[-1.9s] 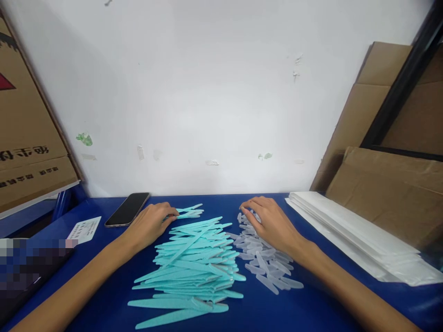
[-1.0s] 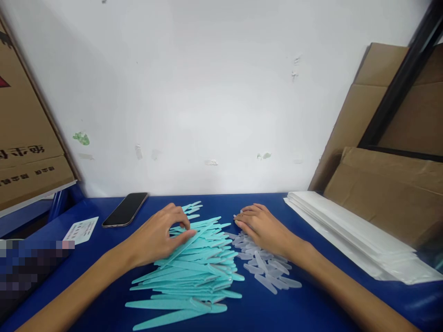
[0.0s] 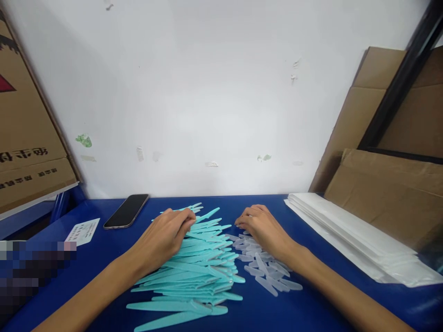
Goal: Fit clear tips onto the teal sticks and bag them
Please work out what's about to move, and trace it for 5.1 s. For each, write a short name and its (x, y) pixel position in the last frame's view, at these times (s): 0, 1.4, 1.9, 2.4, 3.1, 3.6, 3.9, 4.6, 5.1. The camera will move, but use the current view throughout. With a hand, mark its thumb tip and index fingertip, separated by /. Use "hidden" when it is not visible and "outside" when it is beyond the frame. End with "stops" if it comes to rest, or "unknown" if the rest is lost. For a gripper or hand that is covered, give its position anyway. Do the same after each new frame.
teal plastic stick: (195, 221) (198, 226) (199, 225) (202, 228) (179, 212) (177, 217) hidden hidden hidden
clear plastic tip: (239, 224) (236, 218) (235, 217) (226, 227) (197, 208) (194, 217) hidden hidden hidden
left hand: (193, 220)/(192, 228) (199, 226)/(202, 230) (198, 226)/(204, 226) (202, 231)/(206, 232) (179, 211)/(181, 212) (177, 218)/(178, 219) (189, 224)/(191, 227) (187, 225)/(190, 228) (186, 227)/(185, 232)
right hand: (241, 223)/(235, 228) (234, 219)/(230, 210) (236, 213)/(241, 222) (228, 226)/(235, 232) (243, 209)/(239, 208) (242, 217)/(237, 220) (239, 223)/(234, 227) (235, 229)/(230, 229) (234, 231)/(236, 236)

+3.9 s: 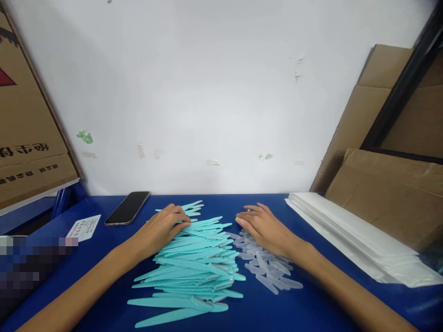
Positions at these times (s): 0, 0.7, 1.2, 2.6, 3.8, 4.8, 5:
teal plastic stick: (197, 226) (196, 226) (196, 225) (202, 210) (209, 214) (205, 220) (198, 212)
clear plastic tip: hidden hidden (238, 232) (241, 216) (238, 214) (226, 222) (217, 211)
left hand: (190, 222)/(191, 225) (187, 222)/(191, 226) (186, 225)/(186, 229) (185, 213)/(196, 210) (187, 215)/(197, 214) (185, 217)/(203, 217) (183, 212)/(189, 213)
right hand: (239, 221)/(234, 225) (236, 228)/(231, 228) (234, 229)/(236, 235) (246, 214)/(235, 218) (239, 217)/(234, 215) (233, 225)/(226, 219) (237, 216)/(230, 204)

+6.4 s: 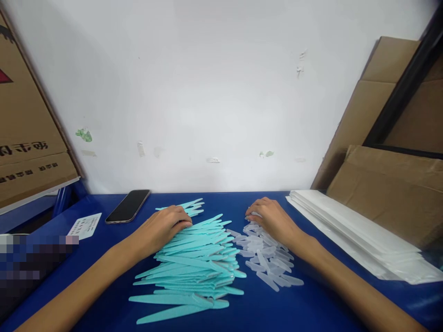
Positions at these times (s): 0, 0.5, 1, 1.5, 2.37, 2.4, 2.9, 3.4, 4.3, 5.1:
teal plastic stick: (198, 225) (198, 224) (196, 224) (196, 208) (205, 224) (205, 224) (194, 208) (179, 215) hidden hidden
clear plastic tip: (254, 216) (250, 215) (247, 208) (242, 208) (226, 225) (225, 225) (211, 200) (197, 212) hidden hidden
left hand: (190, 221)/(191, 228) (191, 223)/(192, 229) (190, 223)/(187, 228) (187, 207)/(192, 208) (200, 219)/(207, 223) (200, 220)/(207, 224) (187, 208)/(190, 209) (188, 218)/(190, 220) (192, 214)/(193, 215) (194, 214)/(199, 212)
right hand: (248, 216)/(246, 217) (246, 212)/(247, 218) (246, 207)/(245, 210) (244, 210)/(235, 203) (231, 223)/(228, 219) (230, 225)/(227, 221) (244, 207)/(236, 200) (249, 210)/(245, 210) (242, 213)/(237, 213) (234, 225)/(230, 221)

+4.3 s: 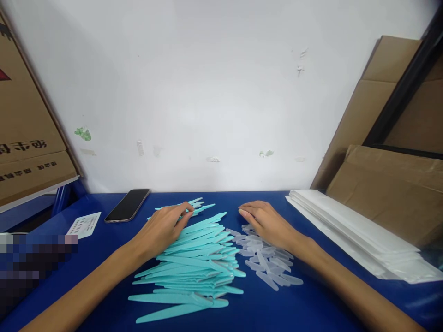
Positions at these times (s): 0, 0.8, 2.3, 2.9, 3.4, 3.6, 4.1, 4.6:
teal plastic stick: (192, 214) (195, 213) (198, 218) (201, 218) (199, 219) (200, 218) stops
clear plastic tip: hidden (230, 224) (232, 225) (236, 211) (233, 214) stops
left hand: (191, 214)/(192, 214) (193, 213)/(198, 212) (198, 218)/(203, 216) (198, 220)/(203, 217) (200, 221)/(204, 218) (199, 220)/(203, 218) (198, 220)/(204, 215) (196, 216)/(200, 214)
right hand: (242, 213)/(236, 213) (234, 225)/(229, 220) (233, 225)/(235, 225) (241, 214)/(237, 215) (239, 215)/(238, 218) (240, 214)/(238, 217) (236, 219)/(235, 217) (236, 219)/(232, 216)

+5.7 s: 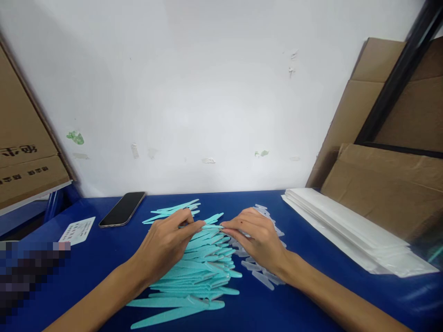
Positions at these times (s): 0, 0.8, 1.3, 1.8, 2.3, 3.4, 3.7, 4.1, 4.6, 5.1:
teal plastic stick: (200, 226) (176, 218) (177, 216) (176, 215) hidden hidden hidden hidden hidden hidden
clear plastic tip: (220, 227) (193, 213) (193, 212) (192, 210) hidden hidden hidden hidden hidden hidden
left hand: (191, 226)/(206, 223) (178, 218)/(178, 219) (175, 218)/(174, 218) (174, 216)/(173, 213) (179, 217)/(176, 222) (188, 224)/(189, 228) (181, 219)/(185, 216) (190, 225)/(189, 229) (186, 225)/(185, 232) (189, 227)/(186, 232)
right hand: (225, 231)/(220, 229) (242, 206)/(234, 204) (255, 193)/(263, 195) (253, 198)/(258, 198) (257, 196)/(258, 192) (252, 204)/(248, 202) (250, 205)/(246, 204) (255, 204)/(252, 205) (255, 209)/(256, 211) (254, 210)/(256, 213)

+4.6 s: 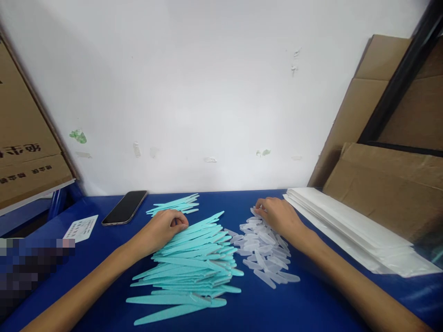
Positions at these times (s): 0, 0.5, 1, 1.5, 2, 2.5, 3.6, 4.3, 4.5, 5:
teal plastic stick: (196, 225) (195, 225) (191, 222) (194, 217) (204, 211) (206, 216) (177, 214) (184, 216) stops
clear plastic tip: (255, 212) (254, 212) (251, 201) (244, 207) (234, 210) (227, 217) (194, 209) (200, 213) stops
clear plastic tip: hidden hidden hidden hidden hidden hidden (255, 213) (251, 214) (250, 213) (247, 206)
left hand: (188, 224)/(187, 230) (190, 226)/(187, 230) (187, 224)/(183, 228) (183, 216)/(181, 221) (189, 212)/(190, 214) (195, 214)/(200, 216) (172, 214)/(173, 219) (192, 225)/(191, 228) (189, 223)/(187, 227) (185, 221)/(185, 225)
right hand: (257, 208)/(258, 210) (255, 209)/(258, 212) (249, 200)/(250, 201) (242, 207)/(240, 207) (235, 213)/(228, 208) (231, 219)/(223, 215) (253, 199)/(254, 206) (250, 212)/(253, 215) (250, 211)/(252, 214) (246, 205)/(246, 207)

